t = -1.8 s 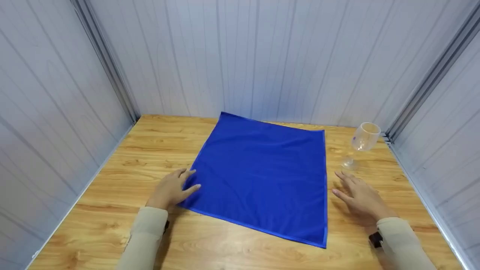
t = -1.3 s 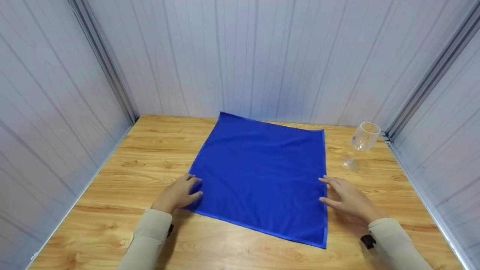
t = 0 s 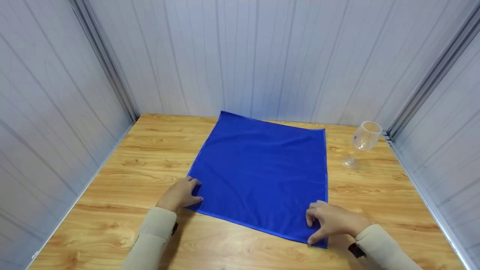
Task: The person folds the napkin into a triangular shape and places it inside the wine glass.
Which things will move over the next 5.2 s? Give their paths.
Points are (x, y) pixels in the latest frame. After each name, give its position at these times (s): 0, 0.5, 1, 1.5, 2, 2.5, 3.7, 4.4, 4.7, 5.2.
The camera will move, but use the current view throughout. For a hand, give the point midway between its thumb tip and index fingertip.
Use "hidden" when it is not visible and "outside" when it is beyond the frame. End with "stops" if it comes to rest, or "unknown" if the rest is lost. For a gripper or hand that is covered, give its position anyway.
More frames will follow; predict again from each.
left hand: (198, 191) (198, 190) (198, 191) (198, 191) (199, 191) (198, 190) (201, 183) (201, 177) (201, 177) (201, 173)
right hand: (309, 235) (309, 235) (312, 228) (305, 203) (297, 184) (284, 173) (283, 175) (281, 181) (282, 184) (284, 188)

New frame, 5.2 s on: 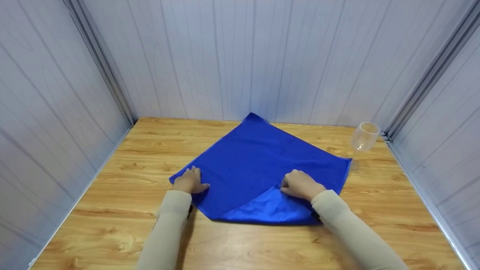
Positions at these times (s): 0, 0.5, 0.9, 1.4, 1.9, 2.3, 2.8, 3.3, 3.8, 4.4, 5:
blue satin napkin: (263, 175) (263, 177) (263, 177) (262, 174) (262, 171) (261, 171) (261, 171) (262, 173) (264, 178) (266, 183) (267, 187)
right hand: (283, 190) (282, 193) (281, 190) (272, 174) (271, 159) (269, 159) (275, 168) (277, 171) (279, 177) (281, 182) (282, 186)

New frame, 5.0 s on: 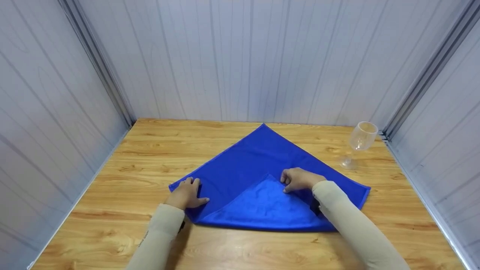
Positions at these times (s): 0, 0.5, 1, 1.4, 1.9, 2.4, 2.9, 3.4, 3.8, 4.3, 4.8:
right hand: (281, 186) (281, 188) (279, 176) (279, 162) (277, 158) (278, 166) (279, 170) (280, 173) stops

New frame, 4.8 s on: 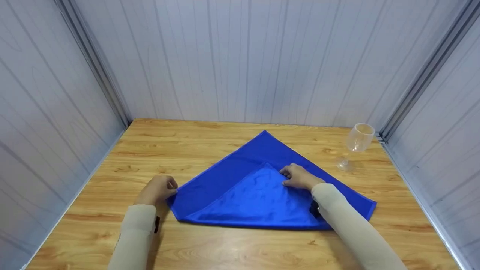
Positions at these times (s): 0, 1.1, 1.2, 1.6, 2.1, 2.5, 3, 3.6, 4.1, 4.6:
left hand: (173, 190) (168, 193) (169, 193) (169, 193) (169, 193) (169, 193) (169, 194) (169, 199) stops
right hand: (278, 177) (280, 179) (280, 178) (278, 166) (277, 153) (279, 157) (282, 164) (284, 168) (284, 171) (284, 164)

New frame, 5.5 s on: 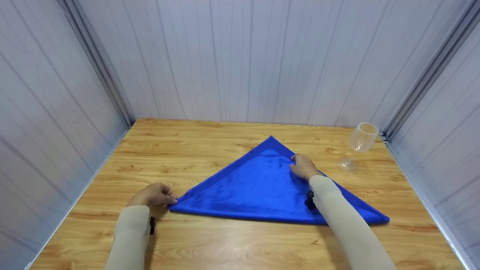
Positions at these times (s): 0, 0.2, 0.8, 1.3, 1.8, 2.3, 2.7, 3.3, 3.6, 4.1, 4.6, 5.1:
left hand: (172, 201) (171, 201) (170, 200) (184, 200) (183, 198) (185, 191) (183, 194) stops
right hand: (290, 161) (293, 160) (294, 163) (294, 164) (295, 161) (296, 152) (302, 163) (303, 156) (304, 159) (306, 159) stops

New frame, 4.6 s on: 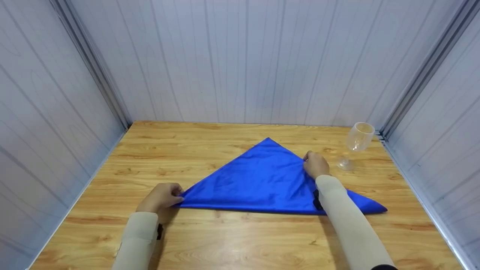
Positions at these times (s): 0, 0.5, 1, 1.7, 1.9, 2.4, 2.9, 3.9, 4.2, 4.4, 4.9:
blue satin napkin: (271, 184) (270, 184) (271, 184) (271, 184) (271, 184) (271, 184) (271, 184) (271, 184) (271, 183) (271, 180) (272, 172)
left hand: (180, 197) (180, 198) (182, 195) (213, 195) (225, 198) (251, 206) (267, 209) (265, 208) (265, 207) (263, 202) (257, 191)
right hand: (304, 161) (305, 161) (305, 163) (298, 164) (296, 165) (292, 166) (296, 167) (300, 167) (300, 167) (300, 166) (299, 163)

